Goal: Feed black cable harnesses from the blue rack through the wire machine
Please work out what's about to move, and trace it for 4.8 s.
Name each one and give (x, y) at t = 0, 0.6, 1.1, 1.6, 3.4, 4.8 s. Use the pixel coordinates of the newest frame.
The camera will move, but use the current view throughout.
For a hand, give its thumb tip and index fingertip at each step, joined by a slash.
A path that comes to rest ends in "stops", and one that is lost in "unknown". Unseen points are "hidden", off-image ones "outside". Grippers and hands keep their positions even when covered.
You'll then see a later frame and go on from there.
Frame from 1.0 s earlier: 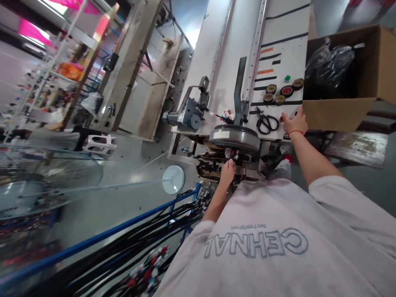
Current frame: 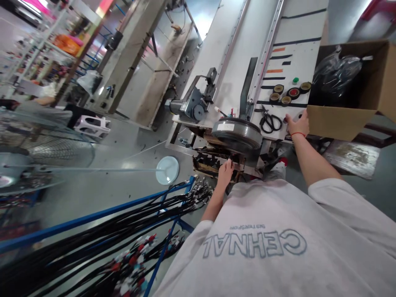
left hand: (230, 160)/(232, 168) (229, 181)/(226, 190) (231, 167)/(232, 172) (229, 164)/(231, 172) (235, 181)/(231, 187) (231, 147)/(234, 152)

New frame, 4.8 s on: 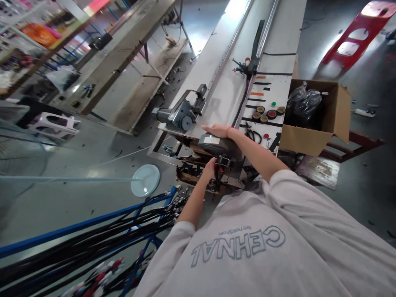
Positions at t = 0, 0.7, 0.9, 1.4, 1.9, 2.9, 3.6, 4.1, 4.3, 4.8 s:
black cable harness with connectors: (217, 167) (230, 121) (230, 120) (218, 164) (231, 132) (232, 132) (226, 126) (232, 126) (234, 125) (234, 122)
black scissors: (252, 134) (249, 177) (219, 169) (265, 160) (250, 140) stops
left hand: (216, 159)/(219, 164) (208, 154)/(203, 154) (204, 154)/(196, 149) (216, 163)/(218, 158) (226, 159)/(226, 164) (214, 181)/(217, 193) (206, 162)/(211, 170) (213, 168)/(214, 174) (216, 171)/(217, 172) (221, 180)/(221, 186)

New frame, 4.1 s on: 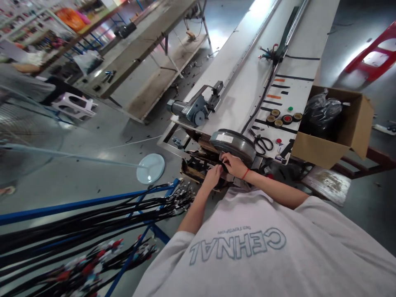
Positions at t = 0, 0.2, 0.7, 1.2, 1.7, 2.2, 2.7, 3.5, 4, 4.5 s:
black cable harness with connectors: (245, 127) (247, 126) (247, 123) (246, 123) (247, 117) (249, 115) (250, 112) (252, 108) (253, 106) (255, 106)
left hand: (221, 166)/(221, 172) (223, 170)/(224, 170) (227, 179)/(225, 185) (224, 176)/(223, 181) (223, 182)/(223, 185) (217, 193)/(217, 197) (221, 181)/(219, 188) (224, 177)/(225, 181) (224, 177)/(225, 181) (225, 174)/(225, 178)
right hand: (226, 164)/(220, 159) (220, 162)/(214, 152) (278, 138)/(295, 136) (278, 139)/(294, 139) stops

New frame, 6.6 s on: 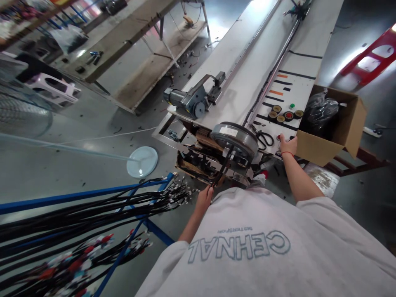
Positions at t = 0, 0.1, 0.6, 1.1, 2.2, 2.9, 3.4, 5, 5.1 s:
black cable harness with connectors: (261, 92) (262, 93) (262, 88) (259, 90) (260, 88) (263, 89) (265, 89) (271, 87) (271, 87)
left hand: (213, 188)/(213, 193) (212, 187)/(213, 194) (214, 178)/(217, 183) (215, 178)/(216, 183) (219, 168)/(220, 176) (227, 179)/(223, 184) (227, 170)/(225, 172) (226, 158)/(228, 166) (226, 158)/(228, 167)

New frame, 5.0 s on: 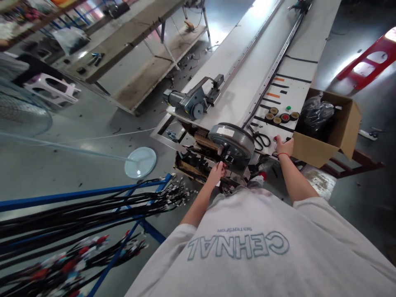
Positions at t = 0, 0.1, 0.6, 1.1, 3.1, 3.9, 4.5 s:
black cable harness with connectors: (267, 89) (267, 89) (266, 89) (267, 89) (272, 80) (263, 94) (256, 97)
black scissors: (261, 140) (261, 140) (261, 140) (261, 140) hidden (228, 172) (263, 141)
left hand: (223, 158)/(225, 167) (223, 159)/(225, 167) (223, 159)/(225, 167) (223, 160)/(225, 168) (225, 154)/(219, 158) (213, 146)/(209, 151) (214, 157)/(207, 168)

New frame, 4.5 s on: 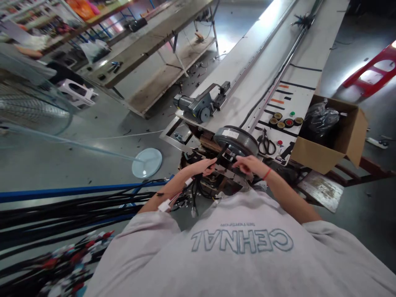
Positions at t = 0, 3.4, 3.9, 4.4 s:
black cable harness with connectors: (260, 102) outside hidden hidden
right hand: (239, 152)/(239, 163) (209, 252)/(217, 234) unknown

